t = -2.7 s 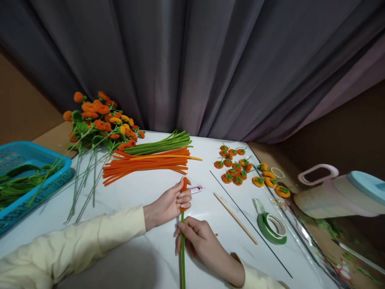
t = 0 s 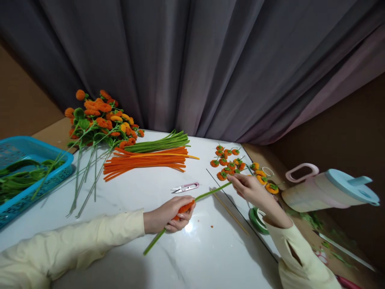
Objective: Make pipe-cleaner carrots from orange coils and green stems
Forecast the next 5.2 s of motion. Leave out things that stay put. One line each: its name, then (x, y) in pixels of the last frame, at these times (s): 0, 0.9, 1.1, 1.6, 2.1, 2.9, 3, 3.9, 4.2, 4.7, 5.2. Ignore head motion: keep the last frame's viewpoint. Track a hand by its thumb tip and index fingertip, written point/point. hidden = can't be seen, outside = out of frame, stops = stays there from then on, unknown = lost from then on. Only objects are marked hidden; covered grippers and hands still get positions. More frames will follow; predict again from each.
orange pipe-cleaner coil on green stem: (185, 209) (182, 220) (178, 239) (180, 234) (181, 218) (175, 196) (173, 196) (174, 193) (174, 192) (178, 193) (184, 188)
left hand: (197, 197)/(190, 209) (196, 218)/(181, 223) (200, 230)/(190, 241) (198, 222)/(192, 232) (198, 209)/(188, 220) (189, 191)/(177, 199) (188, 190)/(176, 197) (185, 182)/(176, 193) (182, 182)/(172, 192) (183, 178)/(180, 192) (188, 183)/(186, 194)
right hand: (226, 175)/(238, 188) (200, 249)/(189, 245) (199, 240)/(192, 246) (218, 197)/(213, 202) (223, 208)/(210, 212) (171, 232)/(184, 233) (174, 225)/(185, 228) (171, 225)/(178, 232) (171, 222)/(177, 231) (180, 213)/(182, 221) (193, 204)/(193, 206)

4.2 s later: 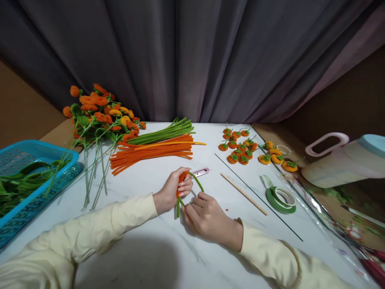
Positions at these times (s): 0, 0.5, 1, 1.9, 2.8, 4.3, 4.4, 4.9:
orange pipe-cleaner coil on green stem: (183, 179) (188, 179) (193, 174) (194, 173) (196, 168) (195, 171) (194, 171) (197, 171)
left hand: (191, 168)/(182, 179) (192, 164)/(190, 179) (197, 167)/(197, 180) (196, 165)/(197, 179) (206, 181)/(202, 183) (193, 165)/(198, 175) (192, 164)/(198, 174) (194, 166)/(201, 175)
right hand: (184, 209)/(191, 218) (192, 200)/(195, 207) (205, 190)/(205, 191) (204, 192)/(201, 195) (209, 196)/(207, 200) (209, 186)/(200, 184) stops

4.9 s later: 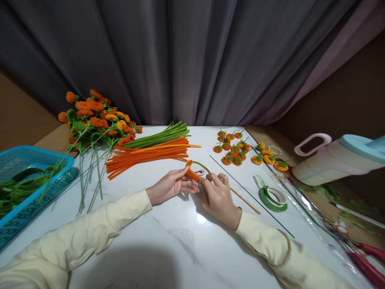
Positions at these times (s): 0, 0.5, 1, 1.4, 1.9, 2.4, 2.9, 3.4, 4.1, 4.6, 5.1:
orange pipe-cleaner coil on green stem: (192, 173) (190, 172) (189, 174) (190, 175) (192, 195) (193, 189) (188, 185) (197, 189) (201, 208) (205, 218) (199, 213)
left hand: (188, 167)/(196, 176) (188, 164)/(192, 175) (189, 168)/(193, 179) (189, 168)/(191, 179) (199, 181)/(188, 195) (201, 179)/(199, 186) (196, 175)/(194, 184) (197, 194)/(197, 205) (200, 204)/(186, 218) (200, 206)/(202, 215) (200, 216)/(204, 224)
right hand: (206, 188)/(196, 182) (207, 187)/(199, 188) (199, 191)/(197, 195) (197, 188)/(194, 192) (197, 186)/(191, 179) (200, 177)/(203, 168) (202, 176)/(202, 171) (211, 187)/(210, 192) (217, 204)/(206, 200) (223, 207)/(219, 216) (220, 208)/(214, 213)

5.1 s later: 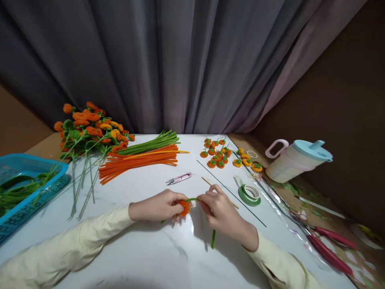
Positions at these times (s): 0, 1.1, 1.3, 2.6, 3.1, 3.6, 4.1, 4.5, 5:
orange pipe-cleaner coil on green stem: (185, 207) (183, 202) (185, 198) (181, 211) (178, 211) (183, 205) (184, 204) (184, 204) (186, 212)
left hand: (185, 209)/(188, 216) (184, 201)/(185, 207) (185, 188)/(185, 196) (182, 210)/(183, 208) (179, 211)/(179, 208) (190, 202)/(187, 211) (189, 209)/(185, 207) (186, 213)/(186, 203) (179, 209)/(191, 199)
right hand: (202, 202)/(197, 208) (198, 201)/(197, 208) (198, 196)/(193, 198) (197, 209)/(186, 207) (194, 209)/(185, 207) (196, 201)/(189, 197) (189, 215)/(180, 199) (192, 214)/(183, 208) (187, 218)/(187, 219)

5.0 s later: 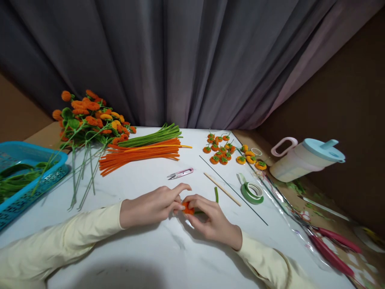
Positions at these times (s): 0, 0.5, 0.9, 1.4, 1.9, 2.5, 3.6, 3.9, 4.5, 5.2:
orange pipe-cleaner coil on green stem: (188, 208) (190, 211) (192, 216) (193, 218) (190, 206) (190, 212) (188, 190) (184, 202) (184, 209) (189, 205)
left hand: (181, 205)/(193, 195) (182, 207)/(192, 200) (171, 213)/(195, 209) (173, 201)/(192, 205) (182, 206)/(185, 198) (177, 212)/(178, 219) (191, 190)/(196, 192) (189, 202)/(189, 198) (191, 200)/(186, 204) (190, 205)/(189, 204)
right hand: (189, 214)/(189, 215) (185, 220)/(190, 203) (185, 220)/(188, 214) (189, 220)/(191, 213) (192, 204)/(187, 201) (187, 214)/(188, 207) (189, 193)/(184, 206) (198, 198)/(194, 191) (195, 205)/(192, 215) (189, 206)/(189, 202)

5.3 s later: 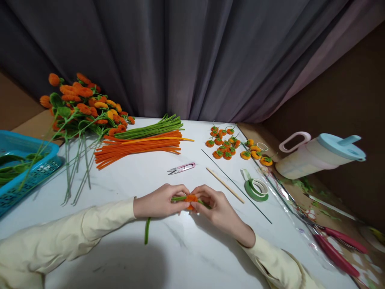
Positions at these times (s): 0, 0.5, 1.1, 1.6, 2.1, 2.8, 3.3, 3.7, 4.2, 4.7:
orange pipe-cleaner coil on green stem: (191, 201) (188, 203) (186, 201) (181, 209) (181, 200) (183, 207) (185, 195) (194, 199) (190, 202) (190, 197)
left hand: (190, 204)/(190, 203) (186, 200)/(184, 206) (186, 205)/(190, 208) (192, 209)/(184, 216) (193, 195)/(190, 199) (194, 202)/(185, 203) (189, 201)/(190, 197) (194, 216)/(200, 191) (195, 213)/(197, 203) (185, 201)/(186, 200)
right hand: (191, 203)/(192, 199) (192, 202)/(196, 200) (194, 201)/(201, 200) (193, 202)/(202, 201) (193, 198)/(197, 196) (191, 205)/(190, 206) (195, 204)/(194, 203) (212, 209)/(200, 207) (208, 208)/(198, 206) (211, 204)/(198, 203)

